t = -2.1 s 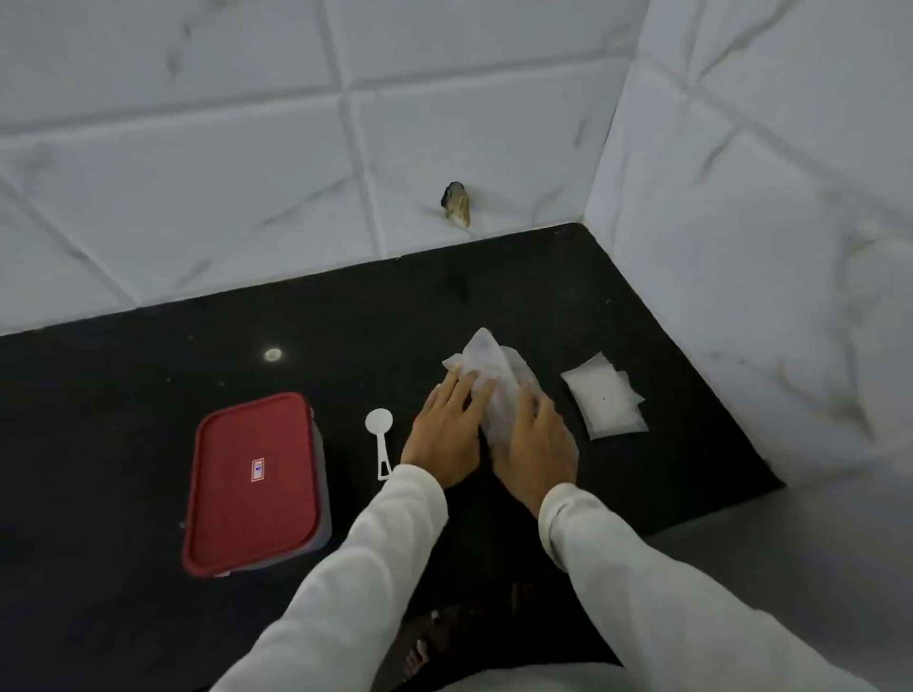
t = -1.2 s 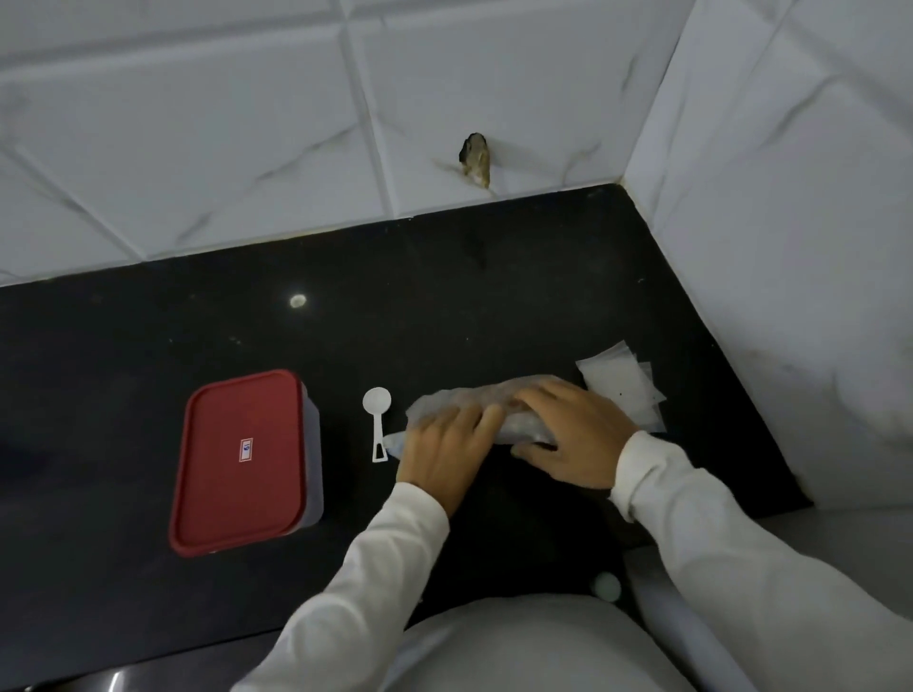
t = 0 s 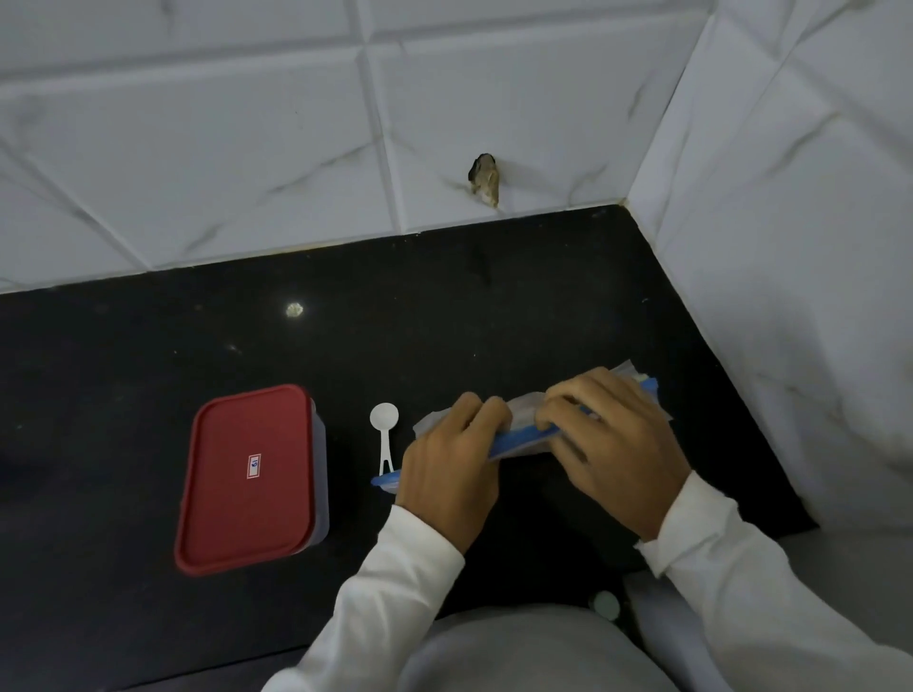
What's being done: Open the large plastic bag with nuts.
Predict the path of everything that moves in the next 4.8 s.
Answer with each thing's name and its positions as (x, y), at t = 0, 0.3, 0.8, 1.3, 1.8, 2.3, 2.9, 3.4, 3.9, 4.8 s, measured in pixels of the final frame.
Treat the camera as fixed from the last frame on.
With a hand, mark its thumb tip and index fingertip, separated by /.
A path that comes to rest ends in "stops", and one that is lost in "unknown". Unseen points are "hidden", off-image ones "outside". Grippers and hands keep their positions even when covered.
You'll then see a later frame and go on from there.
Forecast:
large clear zip bag of nuts: (522, 428) (529, 423) (531, 441) (507, 415) (510, 418) (513, 433) (510, 429) (522, 442) (494, 432) (494, 410)
left hand: (508, 450)/(504, 433) (527, 432)/(525, 446) (529, 401)/(531, 414) (420, 369)/(434, 381) (441, 342)/(459, 353) (466, 338)/(466, 352) (473, 349)/(487, 355) (491, 385)/(474, 388) (449, 377)/(451, 379) (497, 429)/(506, 430)
right hand: (548, 443)/(541, 416) (558, 416)/(558, 402) (542, 388)/(529, 389) (600, 352)/(589, 342) (581, 313)/(555, 334) (529, 331)/(527, 342) (537, 347)/(520, 359) (527, 399)/(544, 363) (535, 404)/(514, 391) (529, 417)/(516, 412)

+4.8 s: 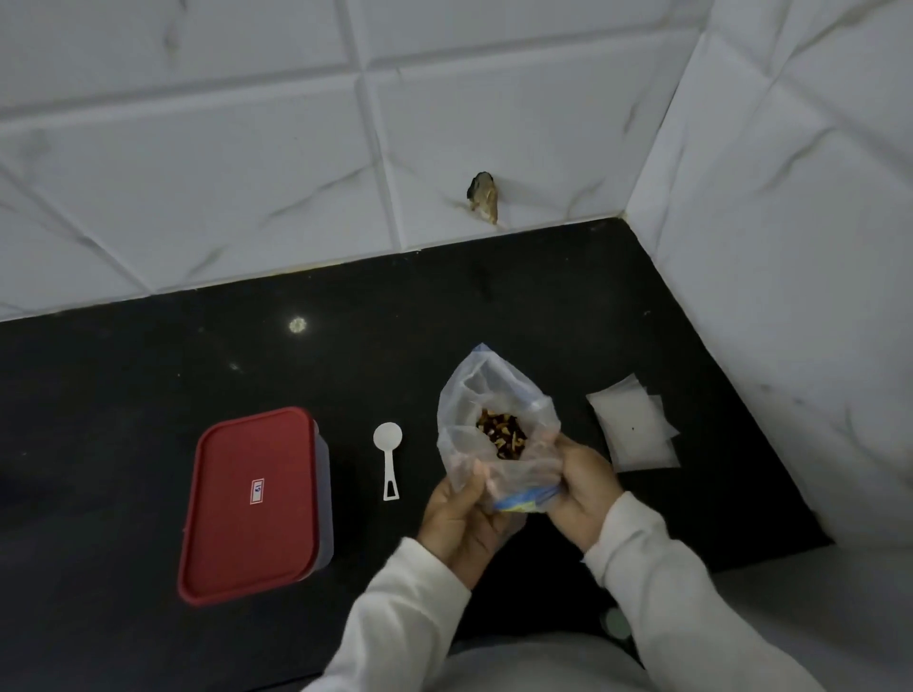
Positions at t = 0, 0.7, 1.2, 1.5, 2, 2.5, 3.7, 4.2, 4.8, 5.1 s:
large clear zip bag of nuts: (498, 431) (498, 428) (515, 456) (515, 459) (519, 478) (509, 463) (514, 473) (510, 468) (515, 462) (511, 472)
left hand: (501, 452)/(510, 451) (488, 465)/(493, 449) (501, 451)/(468, 434) (449, 460)/(462, 433) (482, 433)/(475, 391) (469, 413)/(478, 419) (497, 493)/(484, 523) (488, 564)/(496, 519) (498, 515)/(481, 501) (491, 536)/(495, 512)
right hand: (533, 437)/(520, 432) (522, 440)/(525, 450) (529, 451)/(557, 408) (581, 411)/(568, 406) (523, 420)/(514, 381) (532, 384)/(507, 389) (537, 475)/(556, 493) (544, 544)/(526, 494) (560, 533)/(543, 496) (567, 505)/(559, 499)

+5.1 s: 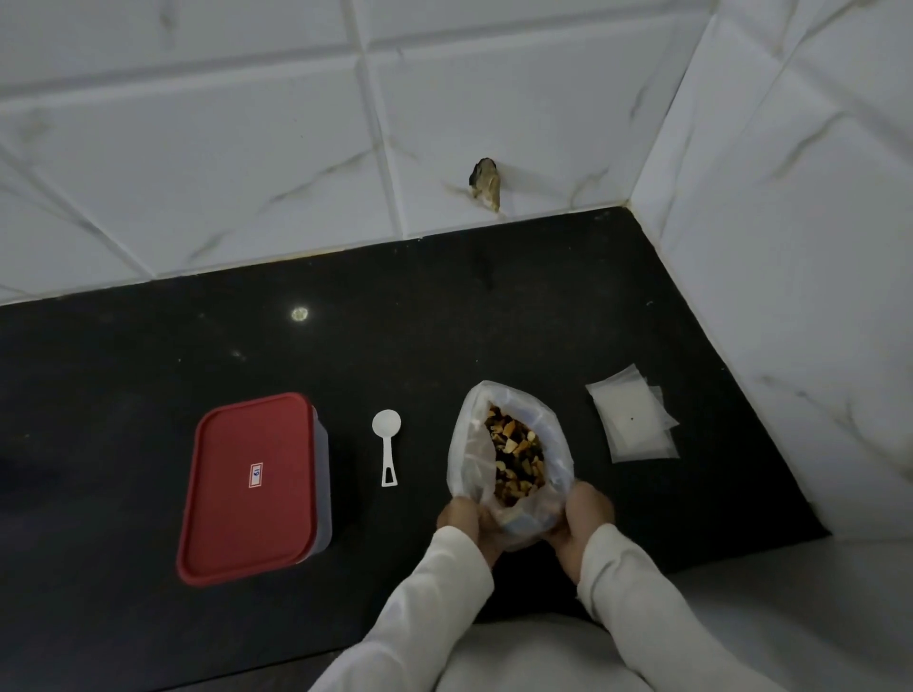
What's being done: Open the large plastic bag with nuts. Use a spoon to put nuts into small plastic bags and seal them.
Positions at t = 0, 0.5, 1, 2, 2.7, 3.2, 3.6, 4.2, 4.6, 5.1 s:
large clear zip bag of nuts: (509, 461) (517, 467) (510, 466) (515, 449) (532, 441) (516, 454) stops
small clear zip bag: (629, 408) (629, 408) (629, 408) (629, 408) (629, 408) (631, 403) (640, 399) (521, 417) (385, 445) (371, 460)
left hand: (488, 523)/(492, 499) (485, 465)/(467, 456) (462, 439)/(449, 422) (476, 396)/(466, 398) (531, 420)/(514, 401) (630, 417)/(619, 400) (646, 416)/(640, 399) (483, 401)/(492, 395) (385, 465)/(393, 455) (376, 462)/(378, 461)
right hand: (564, 494)/(557, 488) (545, 447)/(560, 439) (548, 432)/(551, 409) (540, 396)/(557, 381) (616, 425)/(617, 411) (650, 421)/(659, 402) (669, 410)/(667, 400) (557, 409)/(555, 390) (391, 465)/(389, 450) (376, 481)/(374, 473)

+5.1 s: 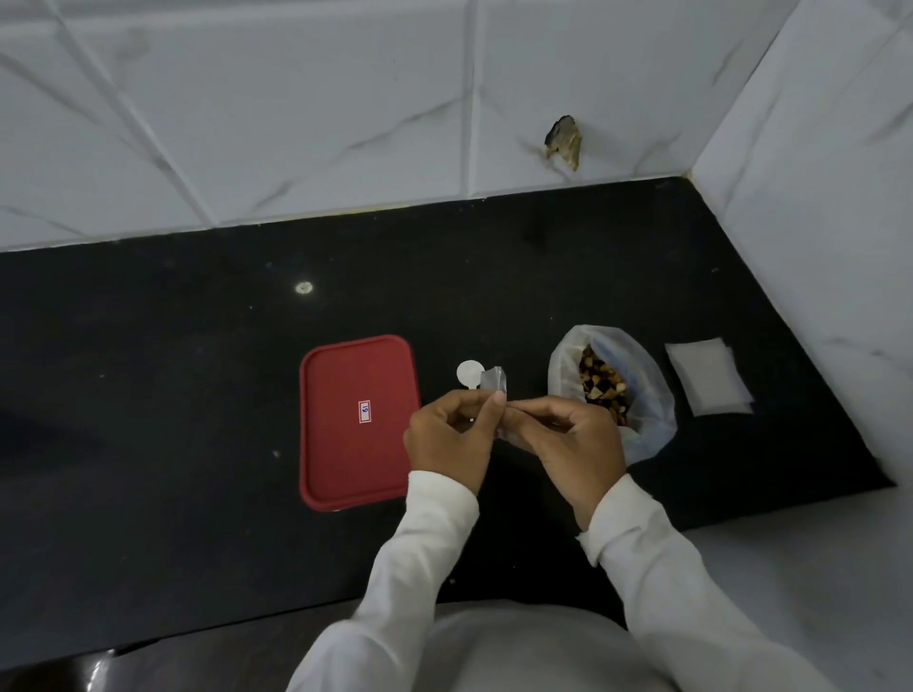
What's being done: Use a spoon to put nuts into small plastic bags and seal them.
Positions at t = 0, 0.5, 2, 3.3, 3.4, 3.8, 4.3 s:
white plastic measuring spoon: (469, 377) (469, 377) (469, 377) (480, 373) (486, 377) (662, 374) (618, 375)
small clear zip bag: (495, 395) (513, 394) (526, 390) (471, 393) (478, 394) (511, 395) (547, 391)
left hand: (501, 397)/(503, 396) (509, 394)/(505, 384) (497, 363)/(519, 365) (455, 353)/(484, 368) (461, 355)/(493, 368) (506, 368)/(531, 376) (542, 370)/(565, 377)
right hand: (506, 413)/(502, 406) (530, 391)/(540, 381) (528, 382)/(525, 345) (476, 415)/(488, 405) (482, 417)/(493, 410) (680, 398)/(680, 395) (645, 412)/(634, 389)

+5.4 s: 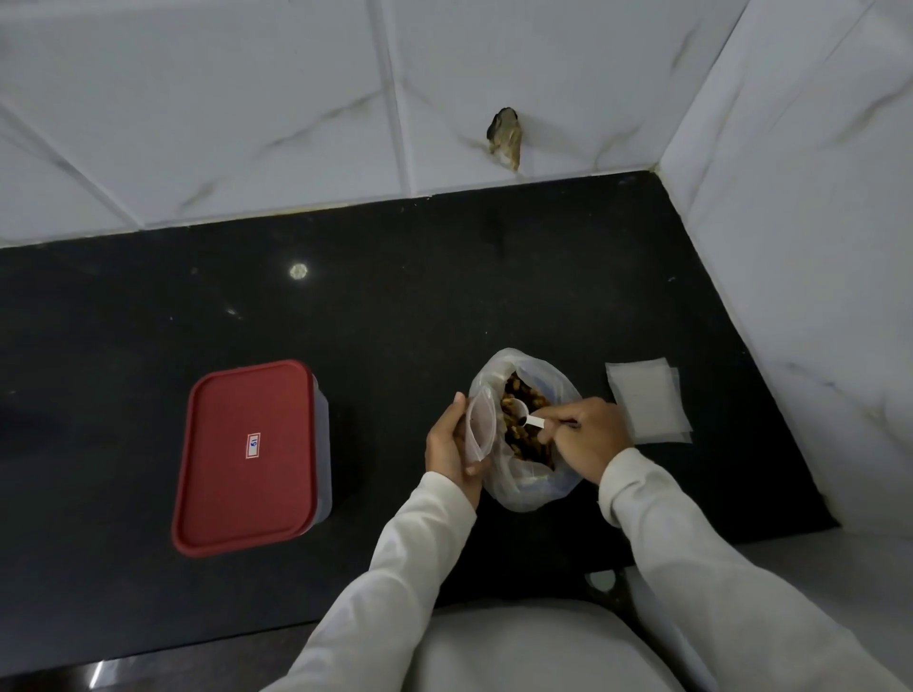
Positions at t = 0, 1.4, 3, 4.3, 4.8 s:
white plastic measuring spoon: (529, 418) (518, 420) (572, 374) (524, 417) (529, 427)
small clear zip bag: (479, 427) (459, 425) (484, 397) (485, 416) (484, 414)
left hand: (469, 396)/(488, 410) (449, 394)/(472, 399) (471, 374)/(500, 386) (473, 396)/(490, 410) (471, 398)/(487, 408)
right hand: (551, 425)/(528, 417) (545, 429)/(527, 420) (586, 410)/(574, 385) (536, 475)/(526, 449) (534, 448)/(527, 450)

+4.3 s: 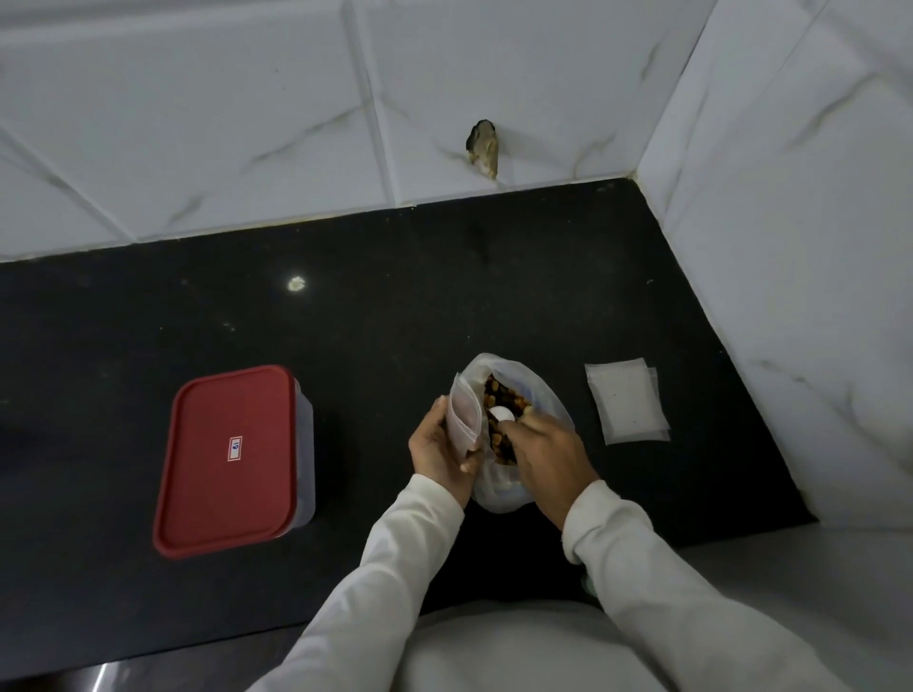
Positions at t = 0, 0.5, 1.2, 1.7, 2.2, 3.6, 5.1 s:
white plastic measuring spoon: (505, 418) (509, 428) (535, 425) (543, 388) (508, 406) (513, 418) (544, 406)
left hand: (452, 397)/(469, 411) (450, 399)/(466, 409) (445, 394)/(468, 400) (457, 387)/(479, 389) (459, 391)/(476, 392) (457, 394)/(470, 395) (455, 392)/(471, 400)
right hand: (516, 475)/(506, 449) (513, 447)/(506, 450) (556, 437)/(545, 426) (570, 400)/(560, 382) (528, 410)/(517, 394) (549, 449)/(527, 442) (569, 416)/(556, 403)

